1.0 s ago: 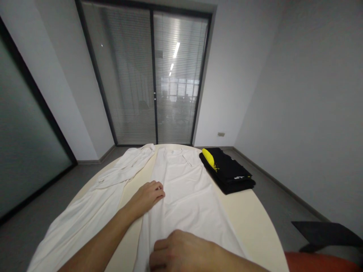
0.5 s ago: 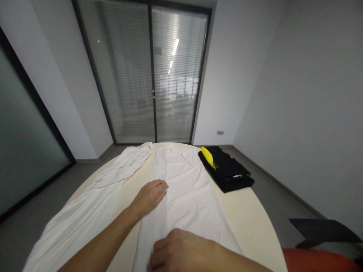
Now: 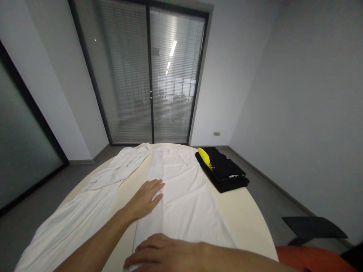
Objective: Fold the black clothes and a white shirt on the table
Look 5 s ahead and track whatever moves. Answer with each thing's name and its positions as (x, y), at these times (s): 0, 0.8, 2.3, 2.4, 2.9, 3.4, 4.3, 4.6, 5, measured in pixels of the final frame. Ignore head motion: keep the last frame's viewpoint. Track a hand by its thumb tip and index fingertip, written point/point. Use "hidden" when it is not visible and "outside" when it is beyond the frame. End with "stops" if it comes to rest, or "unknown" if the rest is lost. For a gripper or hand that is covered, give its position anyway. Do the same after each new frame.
white shirt: (179, 196) (178, 189) (177, 193) (176, 192) (174, 190) (171, 189) (171, 190) (171, 191) (171, 193)
left hand: (161, 195)/(164, 185) (165, 207)/(165, 188) (166, 212)/(168, 191) (165, 204)/(166, 186) (164, 199)/(163, 184) unknown
right hand: outside (169, 235)/(165, 201) (193, 165)/(195, 163) (192, 165)/(194, 163) (191, 159)/(188, 157) (178, 163)/(174, 161) (173, 169)/(174, 165) (175, 180)/(180, 173) (175, 178)/(179, 171)

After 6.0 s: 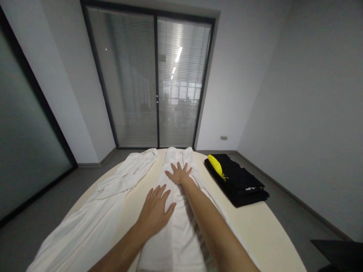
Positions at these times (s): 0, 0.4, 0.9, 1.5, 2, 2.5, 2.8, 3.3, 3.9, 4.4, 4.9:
white shirt: (178, 190) (181, 192) (188, 197) (185, 197) (183, 198) stops
left hand: (173, 204)/(170, 192) (172, 208)/(169, 193) (177, 226)/(184, 209) (182, 247)/(190, 220) (182, 253)/(189, 222) (181, 249)/(187, 221) (181, 250)/(186, 217) (178, 243)/(185, 232) (180, 239)/(185, 234) (178, 237)/(186, 221) (182, 258)/(200, 239)
right hand: (166, 171)/(172, 164) (189, 176)/(192, 169) (215, 196)/(216, 196) (204, 233)/(193, 196) (200, 242)/(189, 219) (210, 248)/(201, 243) (203, 248)/(188, 226) (200, 249)/(193, 248) outside/(192, 235) outside/(207, 256) (210, 256)/(206, 253)

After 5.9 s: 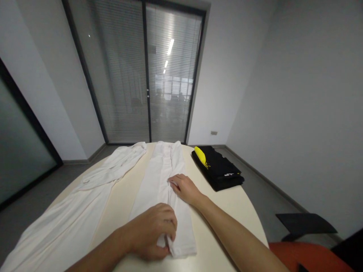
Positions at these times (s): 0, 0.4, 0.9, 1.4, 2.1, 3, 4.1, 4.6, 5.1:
white shirt: (163, 185) (164, 186) (164, 185) (168, 196) (168, 194) (165, 191) (168, 199) stops
left hand: (168, 250)/(172, 244) (162, 245)/(170, 245) (167, 245)/(176, 215) (170, 225)/(177, 207) (172, 226)/(178, 203) (171, 225)/(175, 201) (157, 205)/(166, 199) (157, 205)/(165, 202) (161, 208)/(168, 196)
right hand: (172, 185)/(168, 182) (171, 194)/(169, 182) (169, 207)/(166, 186) (179, 218)/(169, 193) (180, 178)/(177, 177) (169, 170)/(170, 164) (183, 238)/(173, 240) (182, 239)/(177, 242) (183, 256)/(171, 242)

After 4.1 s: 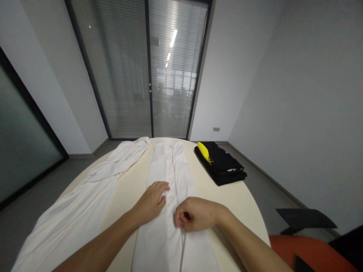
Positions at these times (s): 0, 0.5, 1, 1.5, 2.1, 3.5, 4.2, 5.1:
left hand: (162, 197)/(170, 191) (162, 197)/(170, 194) (166, 200)/(172, 189) (167, 202)/(171, 187) (163, 198)/(167, 189) (165, 202)/(167, 197) (160, 196)/(167, 192) (162, 205)/(167, 199)
right hand: (188, 228)/(178, 229) (186, 228)/(182, 230) (187, 243)/(176, 231) (187, 249)/(177, 232) (188, 271)/(175, 245) (180, 209)/(175, 197) (191, 206)/(189, 202) (195, 227)/(193, 213)

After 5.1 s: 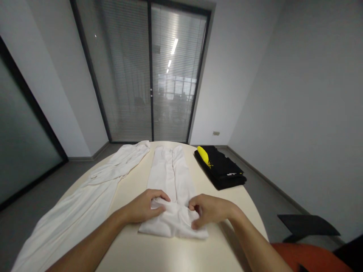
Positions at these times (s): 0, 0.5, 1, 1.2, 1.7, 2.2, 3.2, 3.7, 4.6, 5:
white shirt: (171, 191) (171, 192) (170, 186) (170, 186) (174, 210) (175, 195) (174, 185) (175, 207) (177, 216) (174, 214)
left hand: (162, 209)/(167, 203) (162, 211)/(168, 206) (158, 183)/(158, 175) (157, 191)/(161, 182) (157, 231)/(170, 215) (165, 167)/(167, 160) (160, 165)/(157, 158) (156, 188)/(157, 176) (155, 184)/(160, 180) (154, 184)/(154, 182)
right hand: (195, 232)/(193, 218) (195, 230)/(201, 218) (187, 186)/(183, 183) (184, 195)/(180, 191) (194, 234)/(187, 225) (190, 168)/(188, 169) (185, 160)/(189, 153) (185, 194)/(185, 181) (179, 172)/(178, 172) (155, 173)/(157, 172)

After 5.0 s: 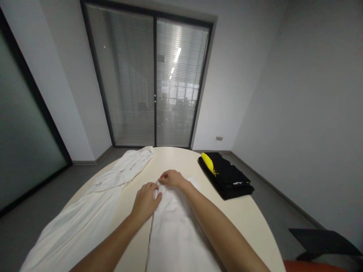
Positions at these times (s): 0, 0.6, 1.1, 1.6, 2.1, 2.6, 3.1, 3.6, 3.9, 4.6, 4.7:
left hand: (158, 193)/(159, 190) (158, 193)/(160, 192) (159, 192)/(160, 191) (164, 192)/(162, 186) (162, 181)/(158, 177) (159, 187)/(157, 178) (161, 188)/(161, 180) (164, 181)/(161, 176) (163, 182)/(162, 175) (164, 194)/(165, 180) (165, 194)/(166, 181)
right hand: (160, 180)/(162, 180) (159, 174)/(162, 179) (195, 182)/(199, 187) (197, 191)/(200, 189) (198, 174)/(197, 172) (193, 183)/(197, 183) (195, 180)/(198, 178) (194, 184)/(194, 177) (192, 186)/(191, 173) (196, 189)/(193, 177) (195, 194)/(190, 177)

